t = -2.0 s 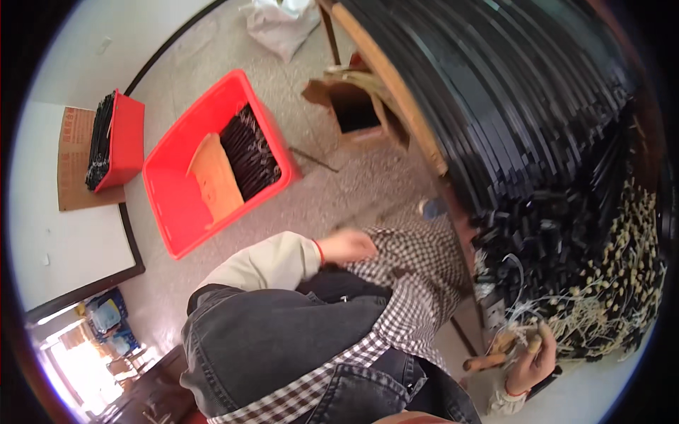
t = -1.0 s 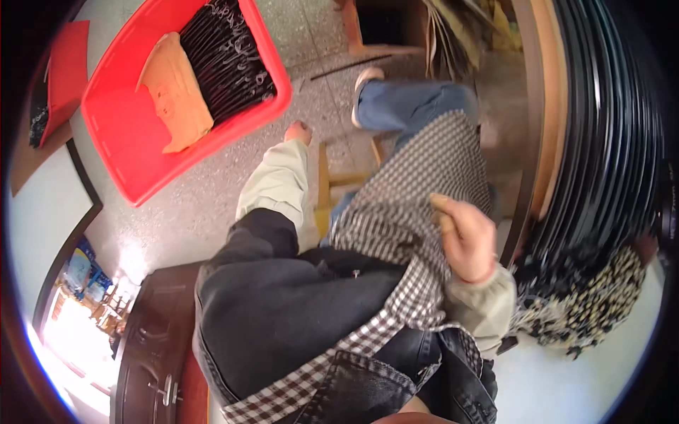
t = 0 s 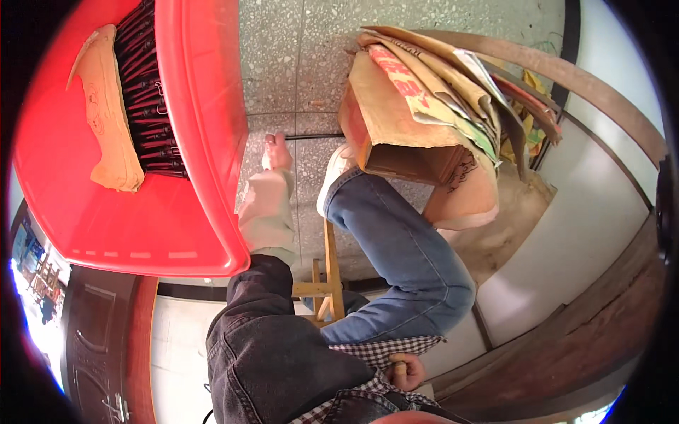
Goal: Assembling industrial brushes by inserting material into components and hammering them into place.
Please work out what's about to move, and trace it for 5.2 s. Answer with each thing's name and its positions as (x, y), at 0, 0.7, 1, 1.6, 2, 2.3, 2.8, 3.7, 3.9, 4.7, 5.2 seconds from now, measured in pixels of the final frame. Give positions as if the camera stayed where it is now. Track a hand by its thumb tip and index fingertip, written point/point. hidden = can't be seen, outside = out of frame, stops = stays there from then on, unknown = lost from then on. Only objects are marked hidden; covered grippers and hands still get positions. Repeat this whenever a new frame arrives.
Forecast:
long black tube: (315, 136) (315, 136) (315, 136) (315, 136) (315, 136) (315, 136) (309, 137) (419, 363) outside outside outside
left hand: (279, 145)/(274, 139) (322, 169)/(322, 157) (325, 163)/(322, 155) (293, 151)/(290, 144) (293, 170)/(292, 160) (288, 136)/(283, 129) (291, 137)/(290, 135) (411, 330)/(408, 342) (396, 390)/(397, 396) outside unknown
right hand: (397, 366)/(390, 361) (397, 364)/(391, 360) (401, 361)/(394, 357) (404, 354)/(396, 352) (409, 363)/(403, 357) (404, 353)/(403, 345) (409, 360)/(405, 353) (379, 386)/(406, 378) (385, 410)/(407, 405) (389, 422)/(392, 419) (419, 422)/(421, 419)

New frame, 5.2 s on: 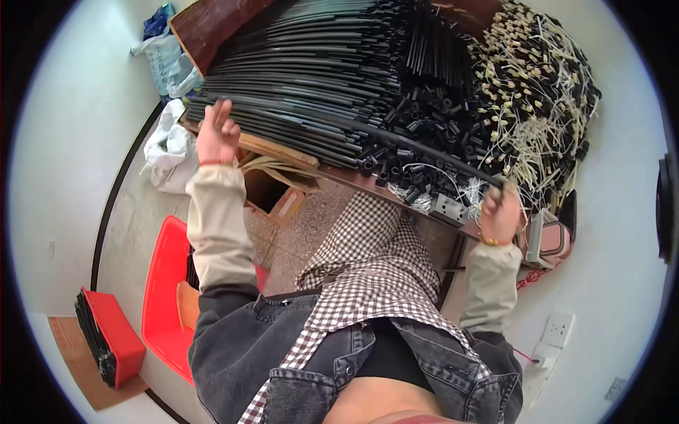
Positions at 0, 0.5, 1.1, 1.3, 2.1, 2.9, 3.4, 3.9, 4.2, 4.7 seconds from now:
long black tube: (355, 125) (359, 101) (362, 91) (384, 81) (380, 102) (408, 109) (363, 107) hidden hidden hidden
left hand: (208, 107)/(221, 100) (267, 122)/(275, 109) (317, 110)/(322, 103) (376, 120)/(383, 109) (417, 128)/(427, 118) (437, 136)/(456, 126) (401, 128)/(419, 118) (321, 122)/(318, 94) (297, 118)/(288, 97) (262, 124)/(247, 111)
right hand: (510, 181)/(501, 179) (466, 138)/(459, 138) (447, 131)/(438, 127) (461, 154)/(461, 135) (458, 141)/(452, 133) (470, 152)/(469, 139) (476, 166)/(470, 151) (453, 201)/(449, 188) (429, 200)/(429, 185) (576, 172)/(582, 176)

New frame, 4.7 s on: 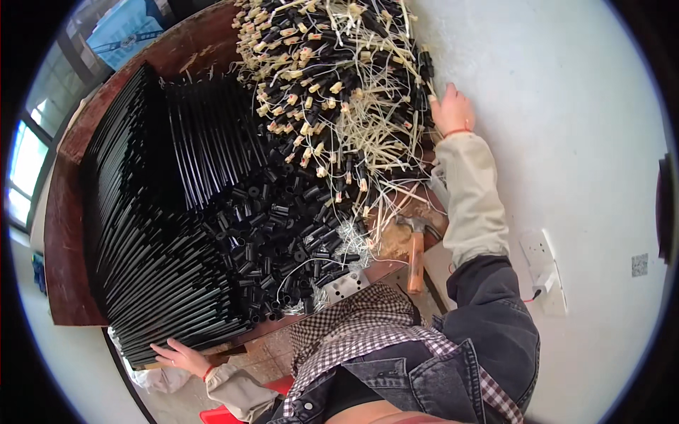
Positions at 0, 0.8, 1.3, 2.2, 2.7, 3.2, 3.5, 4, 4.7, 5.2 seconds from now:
long black tube: hidden hidden hidden hidden hidden hidden (175, 311) (208, 337) (295, 336) (317, 348)
white rod insert with black collar and string: (426, 72) (353, 232) (328, 351) (314, 341) (328, 353) (348, 276) (359, 268) (390, 247) (362, 296) (347, 328)
left hand: (172, 334)/(155, 334) (232, 328)/(225, 302) (336, 358)/(345, 344) (325, 339)/(321, 331) (310, 353)/(300, 332) (200, 307)/(196, 297) (198, 311)/(194, 302) (244, 326)/(239, 308) (341, 321)/(337, 293) (352, 343)/(349, 322)
right hand: (434, 93)/(444, 88) (367, 290)/(355, 276) (407, 230)/(409, 245) (336, 325)/(341, 323) (349, 344)/(329, 340) (396, 260)/(386, 245) (411, 241)/(401, 225) (447, 222)/(424, 203) (379, 298)/(373, 280) (377, 314)/(372, 299)

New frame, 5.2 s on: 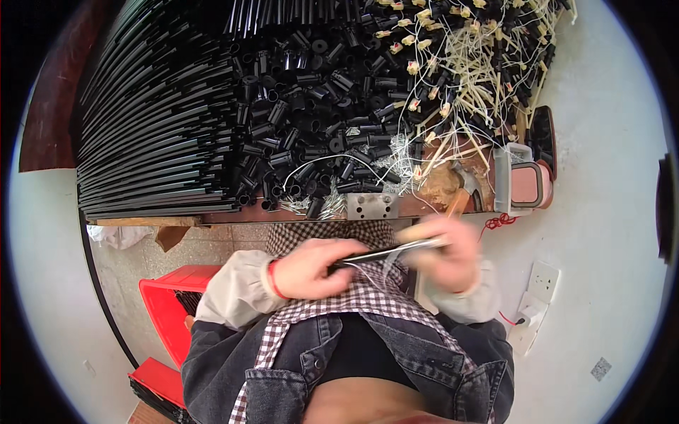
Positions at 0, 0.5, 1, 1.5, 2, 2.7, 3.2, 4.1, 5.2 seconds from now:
long black tube: (308, 269) (303, 247) (303, 247) (299, 248) (304, 239) (297, 249) (289, 254) (273, 248) (283, 243)
white rod insert with black collar and string: (355, 261) (352, 229) (357, 233) (355, 224) (350, 215) (346, 227) (356, 240) (325, 228) (330, 224)
black plastic end cap: hidden (408, 117) (429, 207) (406, 195) (406, 181) (394, 196) (432, 222) (370, 208) (377, 206)
left hand: (345, 277)/(353, 250) (332, 248)/(331, 234) (329, 251)/(328, 240) (329, 249)/(330, 238) (341, 234)/(342, 226) (336, 256)/(341, 244) (324, 252)/(314, 246) (313, 238)/(301, 235) (319, 230)/(307, 230)
right hand: (407, 264)/(412, 244) (411, 124)/(416, 113) (414, 219)/(421, 195) (391, 210)/(396, 186) (345, 251)/(357, 180) (351, 272)/(345, 238) (419, 230)/(410, 212) (407, 167)/(407, 156) (395, 207)/(392, 201)

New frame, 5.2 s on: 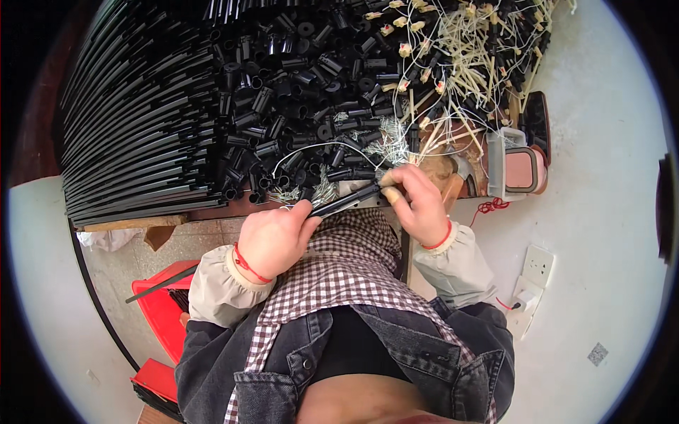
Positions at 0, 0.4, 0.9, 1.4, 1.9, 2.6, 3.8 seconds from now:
long black tube: (274, 235) (271, 237) (273, 230) (274, 226) (271, 224) (270, 222) hidden
claw hammer with wooden handle: (453, 189) (453, 189) (453, 189) (426, 181) (439, 209) (439, 214) hidden
left hand: (311, 220)/(298, 220) (312, 220)/(297, 221) (315, 216)/(301, 215) (310, 217)/(297, 214) (308, 217)/(295, 213) (309, 211)/(297, 206) outside
right hand: (388, 193)/(385, 187) (383, 191)/(376, 177) (456, 201)/(469, 182) (428, 172)/(426, 159) (424, 238)/(434, 207) (433, 231)/(438, 213) (442, 128)/(437, 100)

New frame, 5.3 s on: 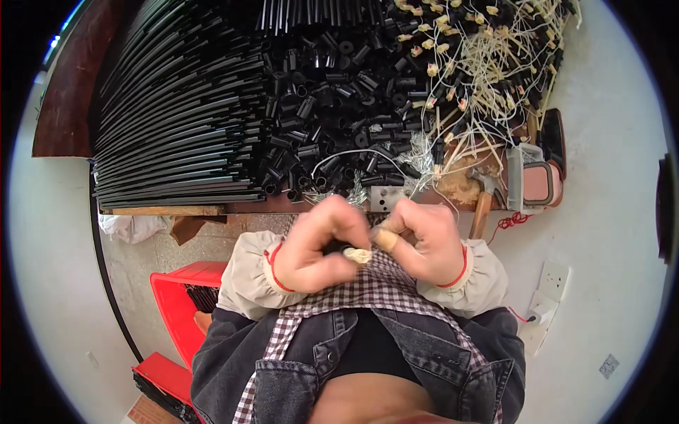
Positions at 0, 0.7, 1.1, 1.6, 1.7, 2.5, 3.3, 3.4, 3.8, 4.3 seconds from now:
white rod insert with black collar and string: (348, 251) (341, 284) (495, 195) (518, 234) (500, 236) (520, 227) (390, 207) (385, 218) (371, 238) (360, 232)
long black tube: hidden hidden (169, 137) (208, 150) (216, 163) (225, 236) (306, 239) (299, 235) (326, 247) (317, 249)
left hand: (370, 271)/(372, 256) (221, 128)/(224, 113) (225, 139)/(215, 119) (264, 162)/(275, 131) (279, 183)/(300, 151) (279, 237)/(297, 202) (352, 236)/(370, 196) (349, 237)/(369, 197) (372, 252)/(383, 221) (347, 252)/(343, 241)
right hand: (383, 234)/(392, 230) (371, 273)/(361, 255) (568, 225)/(552, 199) (577, 275)/(572, 244) (567, 284)/(560, 250) (586, 252)/(586, 225) (438, 199)/(438, 180) (427, 223)/(428, 199) (393, 244)/(397, 226) (420, 176)/(423, 165)

